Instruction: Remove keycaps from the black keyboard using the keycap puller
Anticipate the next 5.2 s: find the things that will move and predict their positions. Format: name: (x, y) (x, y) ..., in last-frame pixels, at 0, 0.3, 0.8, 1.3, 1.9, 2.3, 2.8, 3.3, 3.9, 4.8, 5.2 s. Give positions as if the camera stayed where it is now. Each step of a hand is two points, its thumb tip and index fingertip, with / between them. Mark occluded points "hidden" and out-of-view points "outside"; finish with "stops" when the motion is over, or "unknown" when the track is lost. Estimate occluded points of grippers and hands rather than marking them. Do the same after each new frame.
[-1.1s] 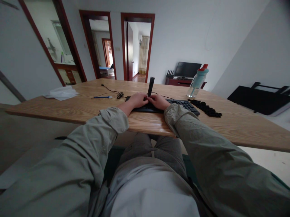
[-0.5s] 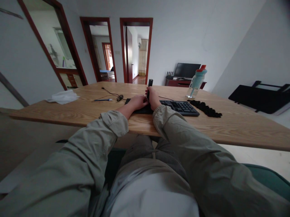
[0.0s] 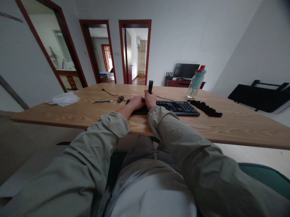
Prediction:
black stick-shaped keycap puller: (150, 90) (149, 90) (150, 90) (164, 90) (180, 91) (191, 91) (187, 92) (190, 92) (183, 92) (166, 94) (166, 94)
left hand: (146, 104)/(145, 103) (144, 104)/(143, 103) (140, 99)/(138, 101) (140, 99)/(139, 101) (139, 98)/(139, 100) (145, 101)/(144, 101) (149, 106)/(150, 104) (149, 106)/(151, 104) (138, 97)/(138, 96) (147, 100)/(147, 99) (148, 102)/(147, 100)
right hand: (145, 90)/(143, 94) (145, 89)/(143, 95) (146, 88)/(145, 94) (162, 85)/(158, 90) unknown

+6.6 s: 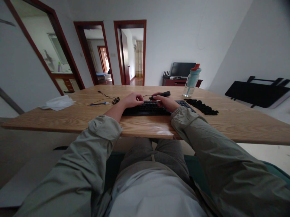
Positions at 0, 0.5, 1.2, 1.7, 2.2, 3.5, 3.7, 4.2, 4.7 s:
black stick-shaped keycap puller: (161, 95) (161, 96) (158, 98) (157, 97) (157, 97) (146, 108) (149, 102) (150, 94) (149, 92)
right hand: (154, 97)/(152, 96) (153, 97)/(153, 98) (151, 97)/(151, 100) (151, 97)/(151, 100) (150, 98)/(151, 99) (144, 110)/(145, 106) (145, 105)/(147, 104) (145, 100)/(148, 100) (143, 99)/(146, 101)

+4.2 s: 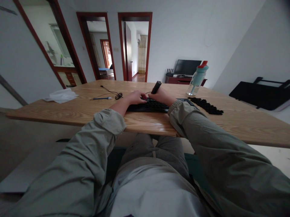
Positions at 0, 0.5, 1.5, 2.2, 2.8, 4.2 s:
black stick-shaped keycap puller: (155, 90) (154, 89) (152, 88) (157, 88) (184, 84) (147, 100)
left hand: (146, 102)/(146, 100) (147, 103)/(147, 102) (146, 102)/(148, 101) (146, 100)/(146, 99) (132, 96)/(133, 95) (140, 94)/(143, 89)
right hand: (149, 96)/(152, 96) (147, 95)/(150, 97) (145, 96)/(147, 99) (148, 90)/(149, 97) (173, 86)/(173, 86) (152, 107)/(143, 102)

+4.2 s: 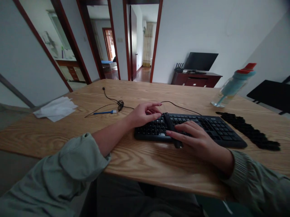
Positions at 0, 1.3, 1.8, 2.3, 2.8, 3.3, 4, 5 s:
black stick-shaped keycap puller: (172, 128) (173, 126) (199, 116) (199, 120) (194, 116) (193, 115) (195, 116) (191, 118)
left hand: (160, 116)/(163, 106) (159, 109)/(156, 99) (172, 101)/(170, 96) (146, 102)/(144, 104) (149, 106)/(146, 107) (158, 111)/(156, 104) (171, 123)/(173, 112) (166, 118)/(167, 110)
right hand: (179, 139)/(166, 133) (175, 137)/(168, 124) (197, 124)/(194, 110) (195, 121)/(188, 115) (192, 115)/(186, 115) (192, 114)/(186, 112) (195, 112)/(191, 114) (192, 115)/(186, 115)

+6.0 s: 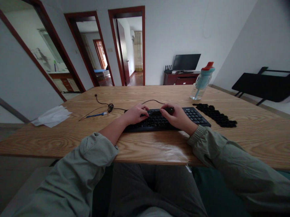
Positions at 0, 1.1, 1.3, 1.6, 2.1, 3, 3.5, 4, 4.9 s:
black stick-shaped keycap puller: (165, 112) (156, 113) (156, 111) (158, 106) (158, 108) (158, 107) (156, 105) (155, 105) (151, 102)
right hand: (161, 111)/(161, 112) (149, 116)/(152, 116) (149, 114)/(151, 115) (148, 113)/(152, 115) (148, 114)/(152, 115) (148, 112)/(152, 116) (145, 110)/(149, 114) (145, 109)/(147, 111) (156, 94)/(148, 105)

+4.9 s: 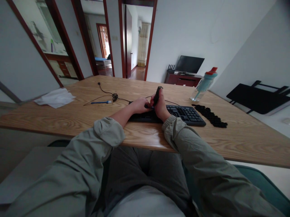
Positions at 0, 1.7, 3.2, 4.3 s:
black stick-shaped keycap puller: (157, 96) (180, 101) hidden (253, 118)
left hand: (150, 110)/(150, 110) (143, 102)/(145, 100) (128, 98)/(129, 97) (128, 98)/(129, 97)
right hand: (163, 89)/(153, 99) (174, 95)/(174, 99) unknown

